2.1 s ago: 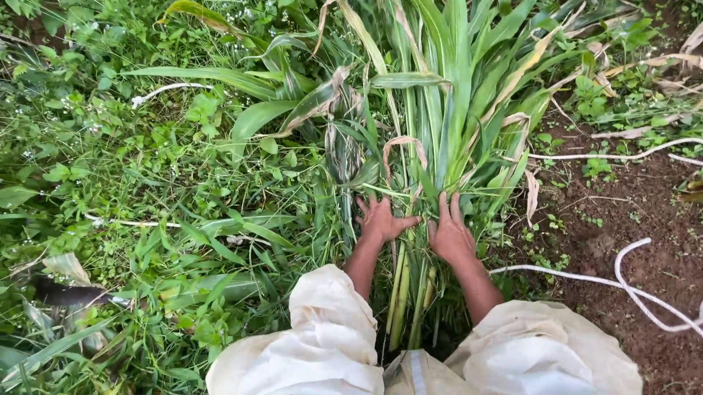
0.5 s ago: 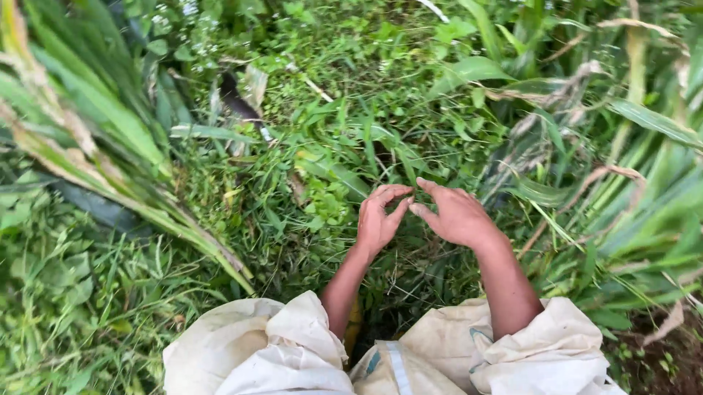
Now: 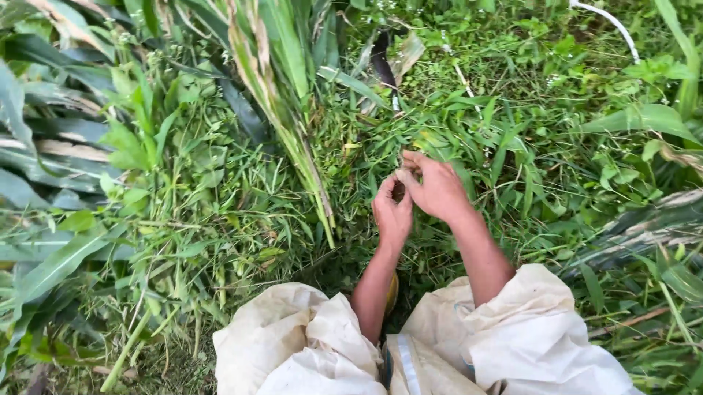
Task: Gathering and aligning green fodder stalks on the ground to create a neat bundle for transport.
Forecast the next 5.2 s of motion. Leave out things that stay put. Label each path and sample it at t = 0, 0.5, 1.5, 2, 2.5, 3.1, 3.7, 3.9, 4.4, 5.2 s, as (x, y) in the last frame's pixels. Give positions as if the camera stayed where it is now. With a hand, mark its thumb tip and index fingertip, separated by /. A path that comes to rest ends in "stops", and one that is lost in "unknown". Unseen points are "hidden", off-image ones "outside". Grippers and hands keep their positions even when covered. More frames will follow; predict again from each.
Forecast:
small bunch of corn stalks with dry-edged leaves: (280, 99) (280, 99) (321, 95) (325, 104) (367, 105) (411, 105) outside outside (637, 215) (625, 205)
left hand: (411, 182)/(411, 176) (332, 189)/(307, 183) (355, 204)/(334, 171) (373, 207)/(349, 177) (358, 178)/(335, 168) (398, 166)/(389, 158) (641, 210)/(635, 181) outside (573, 219)/(536, 209) (542, 238)/(534, 226)
right hand: (404, 176)/(407, 154) (362, 182)/(370, 166) (360, 155)/(380, 150) (331, 164)/(373, 148) (369, 151)/(373, 151) (407, 160)/(411, 153) (640, 200)/(666, 187) (698, 247)/outside (534, 244)/(533, 265) (495, 244)/(503, 252)

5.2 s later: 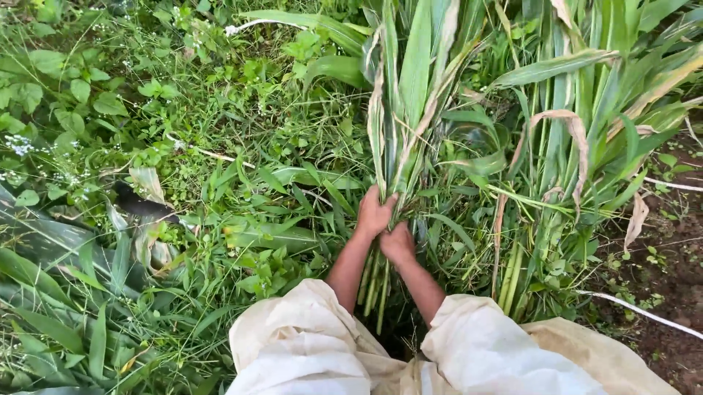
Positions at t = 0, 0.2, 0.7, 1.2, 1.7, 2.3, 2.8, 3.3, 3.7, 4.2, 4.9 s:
small bunch of corn stalks with dry-edged leaves: (404, 137) (406, 139) (410, 123) (400, 126) (396, 121) (394, 116) (394, 107) (402, 104) (423, 111) stops
left hand: (397, 198)/(387, 192) (396, 197)/(388, 188) (409, 208)/(392, 165) (396, 205)/(384, 180) (398, 203)/(386, 173) (447, 216)/(398, 167) (439, 217)/(393, 166) (439, 210)/(396, 166) (374, 190)/(365, 179) (290, 218)/(281, 213) (227, 336)/(219, 329)
right hand: (373, 237)/(388, 233) (374, 236)/(391, 233) (372, 238)/(392, 229) (365, 250)/(385, 230) (489, 205)/(550, 194) (480, 216)/(534, 210) (482, 216)/(535, 210) (477, 196)/(495, 183) (371, 182)/(373, 162) (265, 214)/(268, 204) (209, 334)/(213, 314)

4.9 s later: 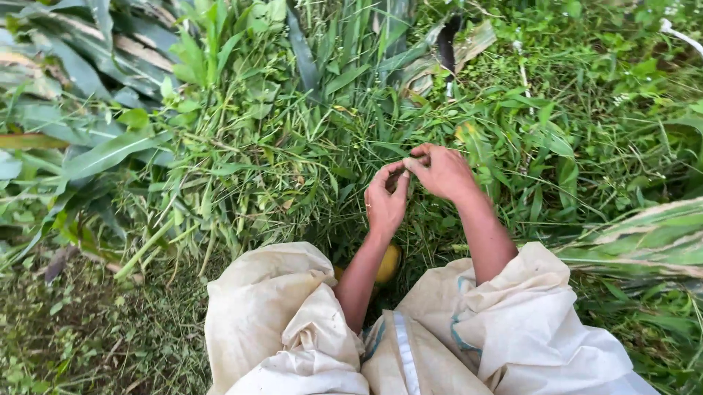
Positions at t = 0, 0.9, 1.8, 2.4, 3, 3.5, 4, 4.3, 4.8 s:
left hand: (407, 174)/(406, 165) (332, 188)/(329, 178) (276, 184)/(269, 172) (299, 159)/(291, 141) (276, 156)/(208, 115) (278, 159)/(222, 118) (225, 200)/(224, 178) (138, 252)/(147, 257) (134, 283)/(134, 289)
right hand: (410, 160)/(416, 154) (350, 175)/(354, 166) (309, 188)/(315, 172) (336, 183)/(343, 165) (321, 194)/(331, 176) (293, 200)/(303, 182) (235, 206)/(235, 204) (168, 250)/(165, 245) (194, 230)/(191, 231)

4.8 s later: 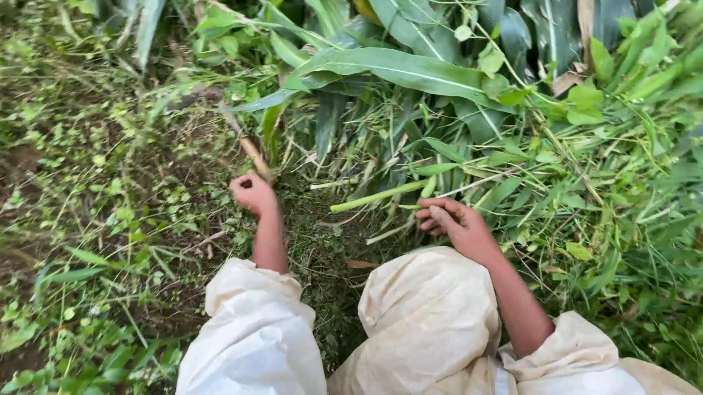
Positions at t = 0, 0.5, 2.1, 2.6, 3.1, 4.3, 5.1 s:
right hand: (433, 211)/(419, 204) (474, 243)/(463, 226) (609, 312)/(595, 299) outside/(696, 377) outside outside outside

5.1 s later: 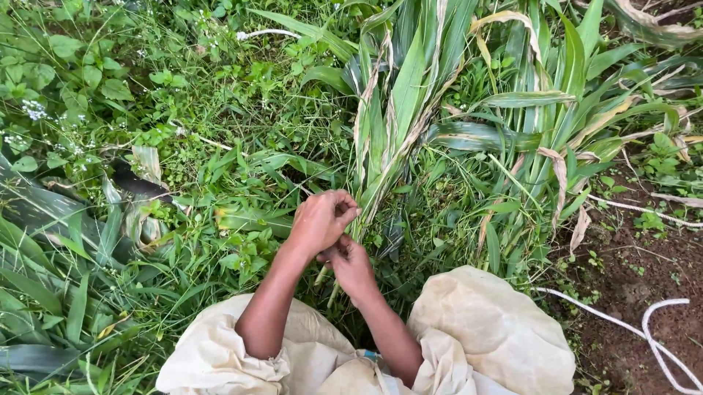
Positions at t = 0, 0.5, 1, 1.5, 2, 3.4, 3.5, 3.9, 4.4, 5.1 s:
small bunch of corn stalks with dry-edged leaves: (393, 132) (395, 135) (408, 134) (407, 135) (364, 211) stops
large bunch of green corn stalks and weeds: outside outside outside outside outside outside outside outside (80, 353) (90, 356)
left hand: (354, 215)/(354, 216) (364, 226)/(358, 213) (388, 233)/(372, 197) (375, 239)/(363, 201) (325, 249)/(316, 230) outside outside outside (162, 391)/(107, 377) outside
right hand: (327, 243)/(320, 242) (378, 229)/(379, 222) (388, 236)/(402, 225) (379, 235)/(389, 224) (330, 245)/(330, 235) outside/(142, 370) outside/(130, 378) outside/(119, 384) (167, 352)/(208, 317) (194, 331)/(201, 304)

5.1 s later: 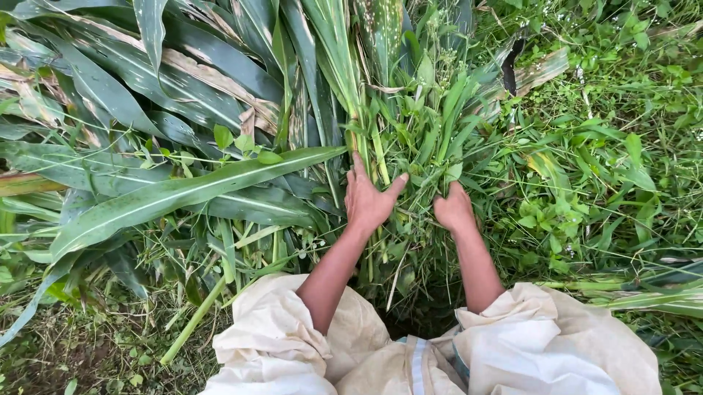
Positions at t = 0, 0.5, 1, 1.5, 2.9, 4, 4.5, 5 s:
large bunch of green corn stalks and weeds: (417, 143) (452, 140) (446, 134) (437, 143) (455, 147) (512, 157) (701, 205) outside
left hand: (408, 178)/(354, 152) (468, 221)/(438, 167) (424, 198)/(423, 173) (407, 194)/(381, 187) (431, 191)/(380, 168) (450, 189)/(423, 173) (613, 207)/(547, 160) outside
right hand: (436, 201)/(448, 190) (464, 211)/(481, 205) (414, 196)/(473, 176) (444, 206)/(476, 199) (449, 209)/(469, 217) (497, 222)/(518, 220) (648, 267)/(647, 275) outside

